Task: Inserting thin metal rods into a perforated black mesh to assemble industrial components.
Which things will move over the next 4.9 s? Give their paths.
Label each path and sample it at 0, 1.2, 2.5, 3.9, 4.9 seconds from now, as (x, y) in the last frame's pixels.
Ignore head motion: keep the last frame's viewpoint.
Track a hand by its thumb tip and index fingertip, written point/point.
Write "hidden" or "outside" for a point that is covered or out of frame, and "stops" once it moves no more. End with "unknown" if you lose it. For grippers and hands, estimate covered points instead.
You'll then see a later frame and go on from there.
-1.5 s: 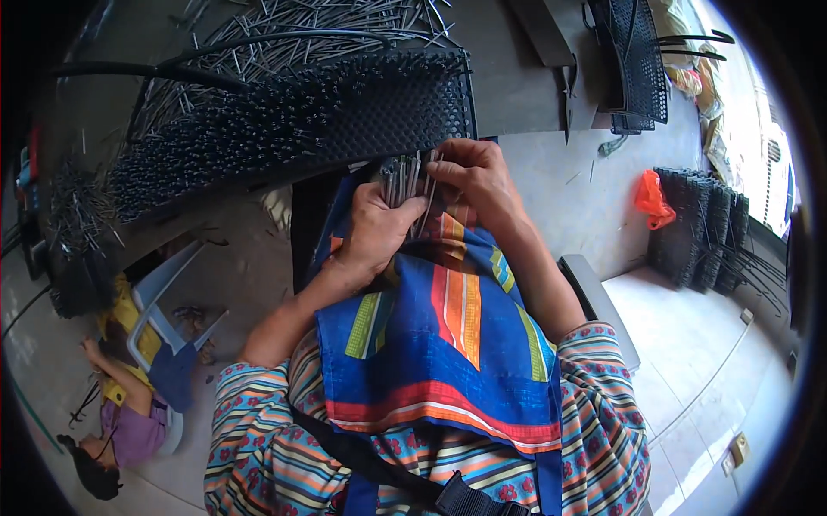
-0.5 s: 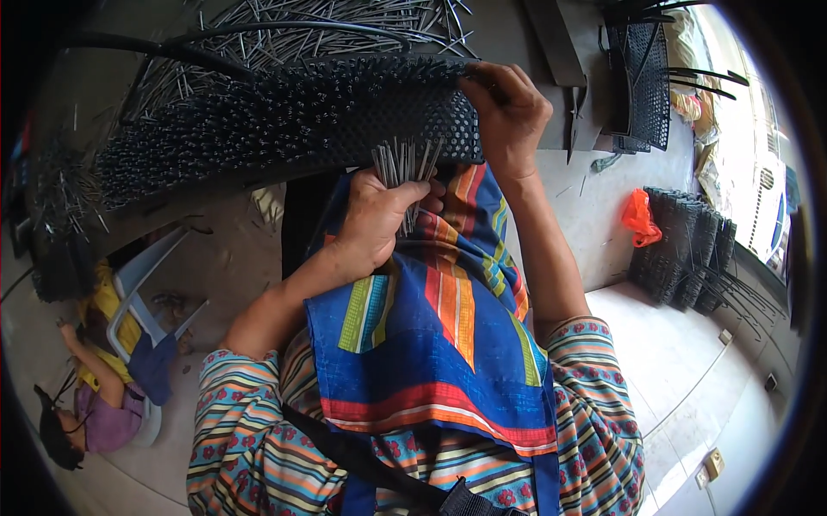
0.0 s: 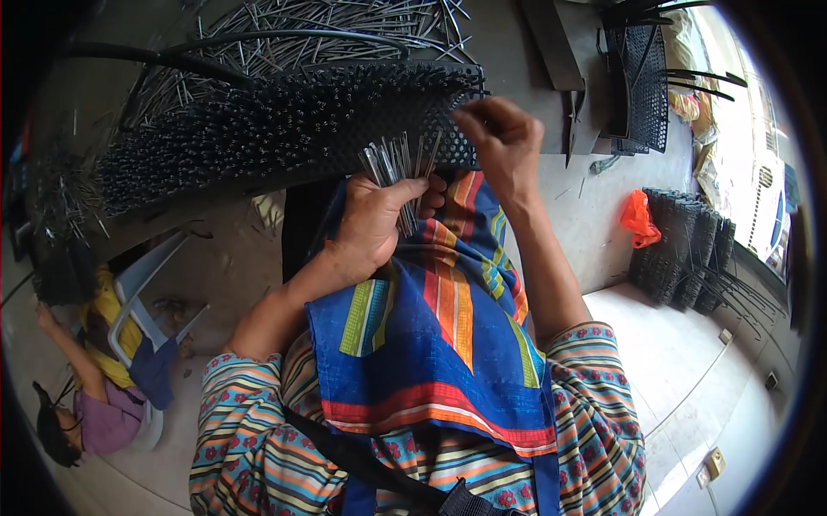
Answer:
bundle of thin metal rods: (402, 173) (409, 171) (406, 178) (379, 184) (380, 178)
left hand: (423, 183)/(430, 171) (439, 182)/(443, 167) (434, 179)/(441, 169) (402, 198)/(412, 183) (400, 186)/(409, 176)
right hand: (463, 114)/(466, 108) (450, 133)/(452, 127) (433, 155)/(436, 150) (418, 91)/(419, 81) (453, 87)/(455, 81)

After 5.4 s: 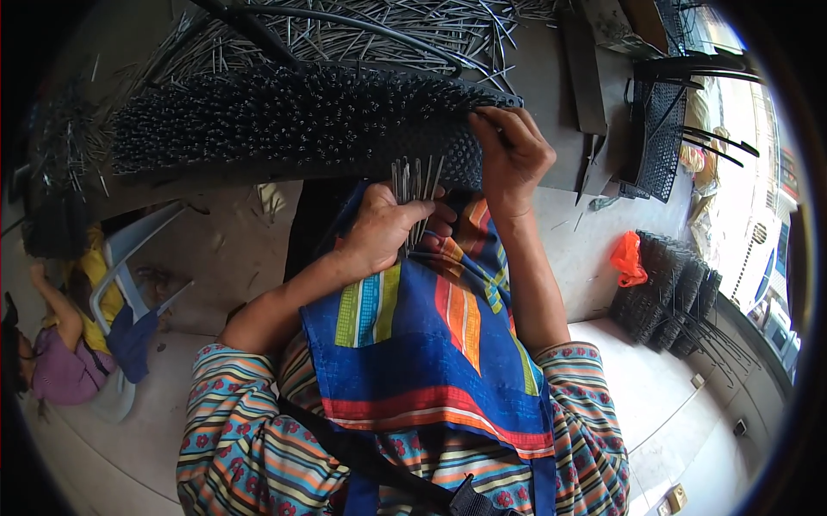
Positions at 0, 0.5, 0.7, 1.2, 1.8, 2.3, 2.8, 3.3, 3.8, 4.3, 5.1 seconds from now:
bundle of thin metal rods: (415, 192) (416, 190) (417, 191) (417, 192) (417, 191) (425, 195) (416, 234) (415, 207) (413, 200) (419, 200) (385, 197)
thin metal rod: hidden (443, 191) (454, 188) (491, 119) hidden hidden hidden hidden hidden hidden hidden
thin metal rod: hidden hidden hidden hidden hidden (455, 193) (518, 131) (517, 129) hidden hidden hidden
left hand: (432, 203)/(442, 194) (440, 197)/(453, 187) (446, 202)/(460, 194) (432, 202)/(443, 194) (437, 200)/(451, 191) (447, 207)/(462, 196) (426, 253)/(439, 252) (424, 220)/(434, 215) (427, 214)/(434, 210) (433, 212)/(447, 205) (403, 201)/(415, 197)
right hand: (479, 119)/(485, 112) (459, 153)/(463, 148) (461, 165)/(460, 165) (497, 123)/(501, 116) (496, 127)/(497, 101) (466, 175)/(466, 160) (535, 138)/(540, 131) (530, 137)/(535, 129) (515, 136)/(521, 129) (466, 164)/(471, 156) (483, 126)/(486, 121)

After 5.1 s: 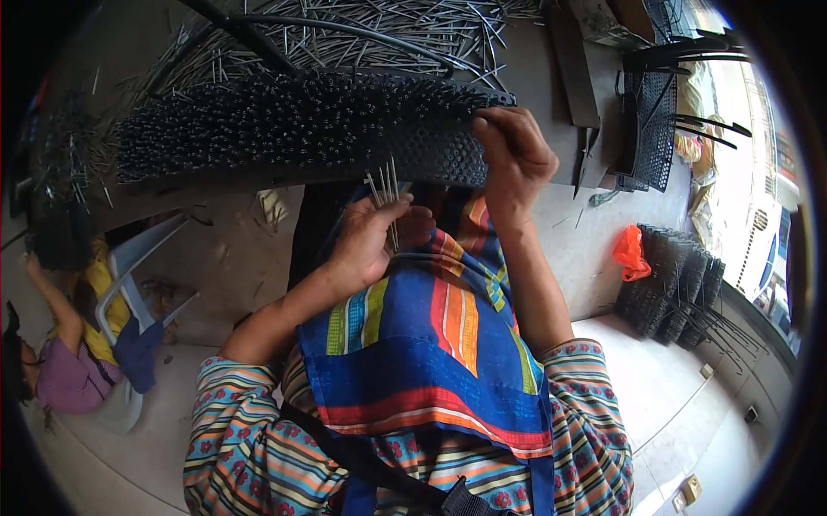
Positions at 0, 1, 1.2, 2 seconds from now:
bundle of thin metal rods: (386, 196) (403, 192) (409, 193) (411, 194)
left hand: (404, 199)/(415, 196) (413, 198)/(428, 197) (422, 202)/(441, 201) (420, 206)/(437, 206)
right hand: (477, 122)/(480, 117) (446, 118)/(449, 109) (443, 145)/(445, 138) (483, 123)/(488, 121)

